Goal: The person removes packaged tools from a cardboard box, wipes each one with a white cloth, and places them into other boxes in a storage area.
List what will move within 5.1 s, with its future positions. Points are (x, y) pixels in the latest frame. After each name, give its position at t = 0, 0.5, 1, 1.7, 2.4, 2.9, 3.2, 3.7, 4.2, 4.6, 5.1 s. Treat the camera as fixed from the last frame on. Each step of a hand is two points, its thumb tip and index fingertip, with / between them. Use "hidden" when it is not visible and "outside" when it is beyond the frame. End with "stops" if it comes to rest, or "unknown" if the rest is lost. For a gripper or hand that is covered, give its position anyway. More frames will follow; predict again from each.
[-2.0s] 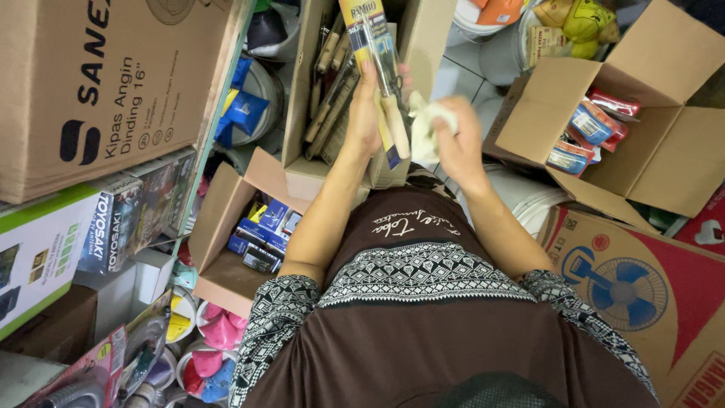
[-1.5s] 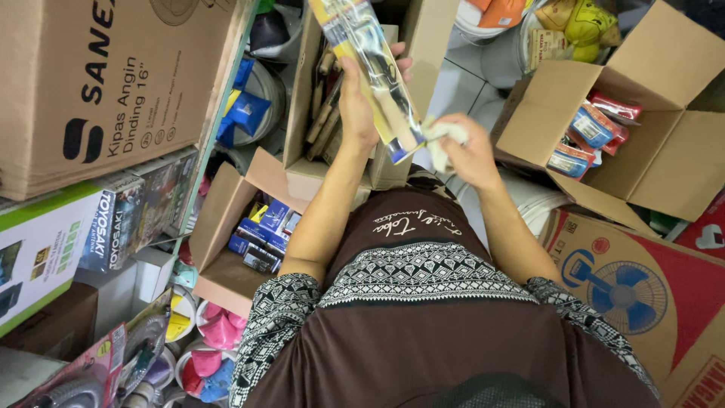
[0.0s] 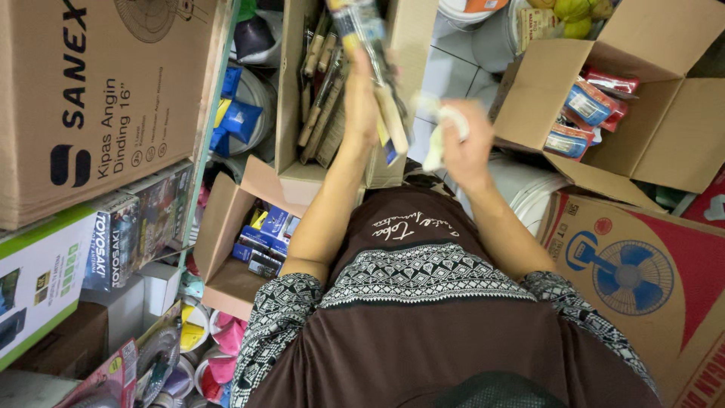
white cloth: (442, 131) (476, 68) (497, 78) (535, 97) outside outside outside outside outside outside (644, 17)
packaged soldering iron: (374, 66) (423, 96) (452, 102) (506, 70) outside outside outside outside outside hidden hidden
left hand: (355, 55)/(389, 57) (411, 96)/(439, 94) (443, 107)/(466, 106) (483, 60)/(496, 60) outside outside outside outside outside outside (629, 37)/outside
right hand: (446, 117)/(445, 103) (491, 62)/(494, 37) (490, 82)/(494, 61) (516, 80)/(532, 38) outside outside outside outside outside outside (638, 11)/outside

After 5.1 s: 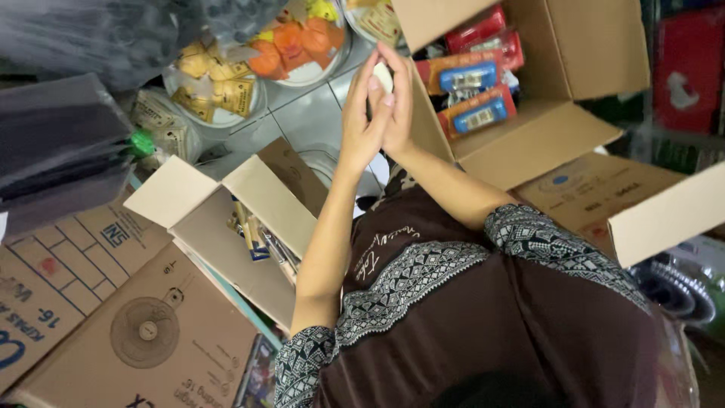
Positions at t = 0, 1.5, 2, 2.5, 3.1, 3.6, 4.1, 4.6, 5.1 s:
white cloth: (383, 77) (456, 170) (395, 229) (354, 243) (356, 243) (353, 227) (304, 257) (325, 249) (345, 230)
packaged soldering iron: hidden hidden hidden hidden hidden (319, 230) (342, 256) (353, 243) (363, 247)
left hand: (389, 95)/(374, 55) (456, 183)/(443, 164) (401, 248)/(379, 237) (357, 243)/(344, 238) (345, 212)/(329, 210) (329, 223)/(331, 223) (317, 257)/(325, 237) (335, 242)/(334, 220) (351, 244)/(339, 223)
right hand: (375, 79)/(385, 48) (448, 159)/(443, 156) (385, 226)/(382, 224) (348, 243)/(341, 242) (335, 232)/(327, 232) (341, 209)/(336, 209) (319, 268)/(298, 250) (325, 254)/(320, 244) (335, 228)/(337, 222)

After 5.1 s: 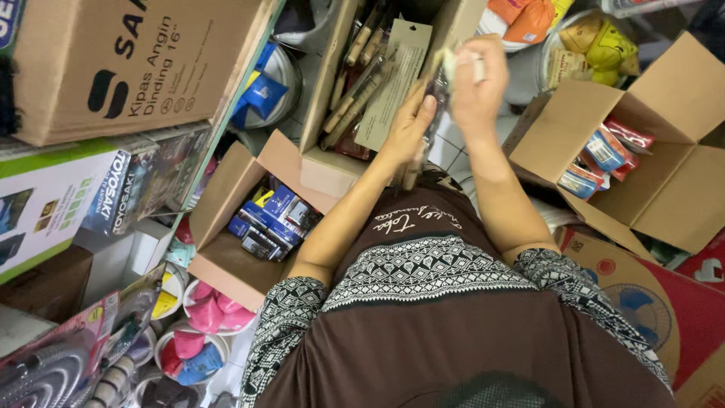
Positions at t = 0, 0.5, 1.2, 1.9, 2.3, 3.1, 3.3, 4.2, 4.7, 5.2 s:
white cloth: (464, 68) (445, 96) (456, 72) (471, 90) (467, 115) (445, 105) (445, 116) (501, 151) (548, 152) (606, 103)
packaged soldering iron: (428, 116) (414, 101) (412, 111) (432, 95) (415, 83) (422, 94) (425, 96) (450, 72) (534, 104) (680, 14)
left hand: (433, 96)/(436, 74) (405, 78)/(432, 87) (403, 72)/(434, 84) (418, 56)/(450, 58) (389, 37)/(432, 28) (427, 58)/(420, 32) (419, 54)/(433, 48) (408, 22)/(439, 7) (498, 26)/(558, 24) (591, 74)/(594, 17)
right hand: (467, 52)/(466, 54) (434, 92)/(443, 75) (463, 93)/(442, 79) (468, 86)/(473, 57) (465, 106)/(467, 82) (442, 114)/(438, 96) (447, 122)/(440, 105) (494, 156)/(495, 149) (531, 165)/(560, 130) (572, 96)/(602, 80)

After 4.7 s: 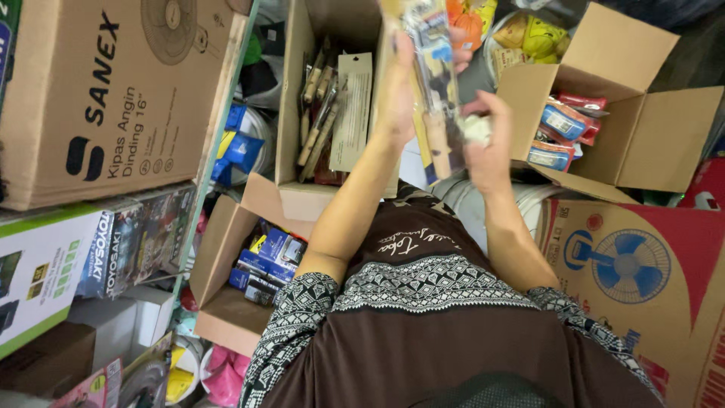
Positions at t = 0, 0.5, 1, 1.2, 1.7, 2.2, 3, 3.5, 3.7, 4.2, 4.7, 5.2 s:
white cloth: (476, 130) (521, 82) outside outside outside outside outside outside outside outside (412, 80) (400, 86)
packaged soldering iron: (432, 84) outside outside outside outside outside outside outside outside hidden hidden hidden
left hand: (395, 35)/(445, 23) (494, 59)/(481, 15) outside outside outside outside outside outside outside outside (399, 80)/(404, 71) (373, 86)/(378, 76)
right hand: (464, 144)/(481, 109) (491, 83)/(511, 64) outside outside outside outside outside outside outside outside (432, 50)/(431, 49) (418, 65)/(407, 58)

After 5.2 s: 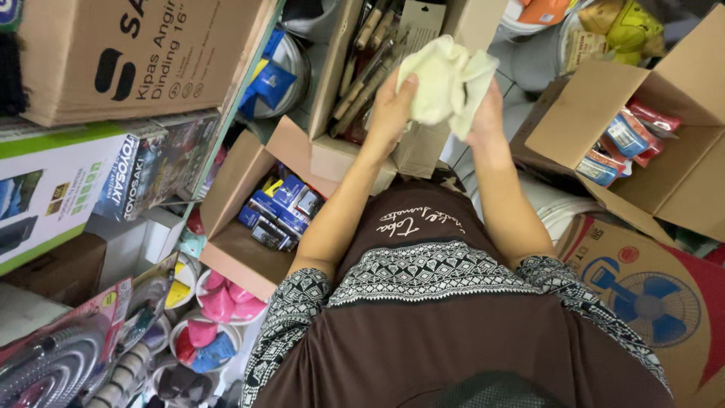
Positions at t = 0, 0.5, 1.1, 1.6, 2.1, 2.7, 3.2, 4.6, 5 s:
white cloth: (446, 84) (439, 72) (425, 76) (444, 71) (420, 48) (425, 50) (439, 71) (476, 58) (453, 73)
packaged soldering iron: hidden hidden (371, 42) (374, 41) (395, 70) (402, 78) (405, 86) (426, 81) (423, 93)
left hand: (415, 78)/(424, 64) (430, 107)/(430, 71) (372, 73)/(372, 63) (378, 61)/(369, 49) (393, 59)/(394, 27) (399, 60)/(407, 31) (389, 47)/(426, 44) (413, 41)/(448, 38) (415, 44)/(454, 48)
right hand: (474, 66)/(463, 54) (447, 69)/(445, 50) (419, 77)/(424, 65) (444, 68)/(463, 46) (424, 38)/(427, 14) (418, 40)/(420, 31) (448, 75)/(429, 57) (481, 65)/(468, 27) (447, 82)/(434, 56)

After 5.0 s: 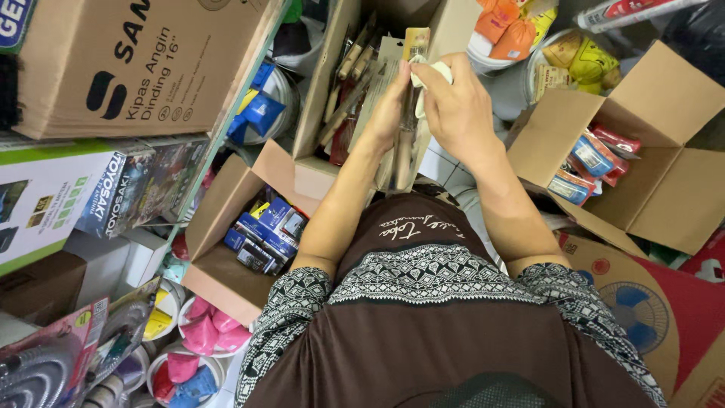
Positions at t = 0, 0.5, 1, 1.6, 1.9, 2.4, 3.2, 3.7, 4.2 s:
white cloth: (434, 83) (440, 129) (460, 117) (433, 126) (451, 104) (434, 127) (468, 122) (475, 113) (491, 60)
packaged soldering iron: (409, 108) (421, 107) (410, 90) (402, 74) (407, 84) (411, 79) (396, 66) (411, 75) (440, 112)
left hand: (400, 63)/(435, 68) (409, 55)/(440, 76) (391, 37)/(431, 55) (379, 38)/(423, 36) (374, 33)/(427, 41) (379, 13)/(417, 31) (320, 17)/(359, 14) (375, 30)/(422, 32) (428, 79)/(460, 79)
right hand: (429, 91)/(415, 67) (448, 134)/(429, 119) (466, 123)/(451, 105) (441, 124)/(429, 108) (456, 112)/(443, 90) (437, 146)/(419, 135) (467, 126)/(462, 105) (480, 115)/(475, 88) (504, 58)/(493, 42)

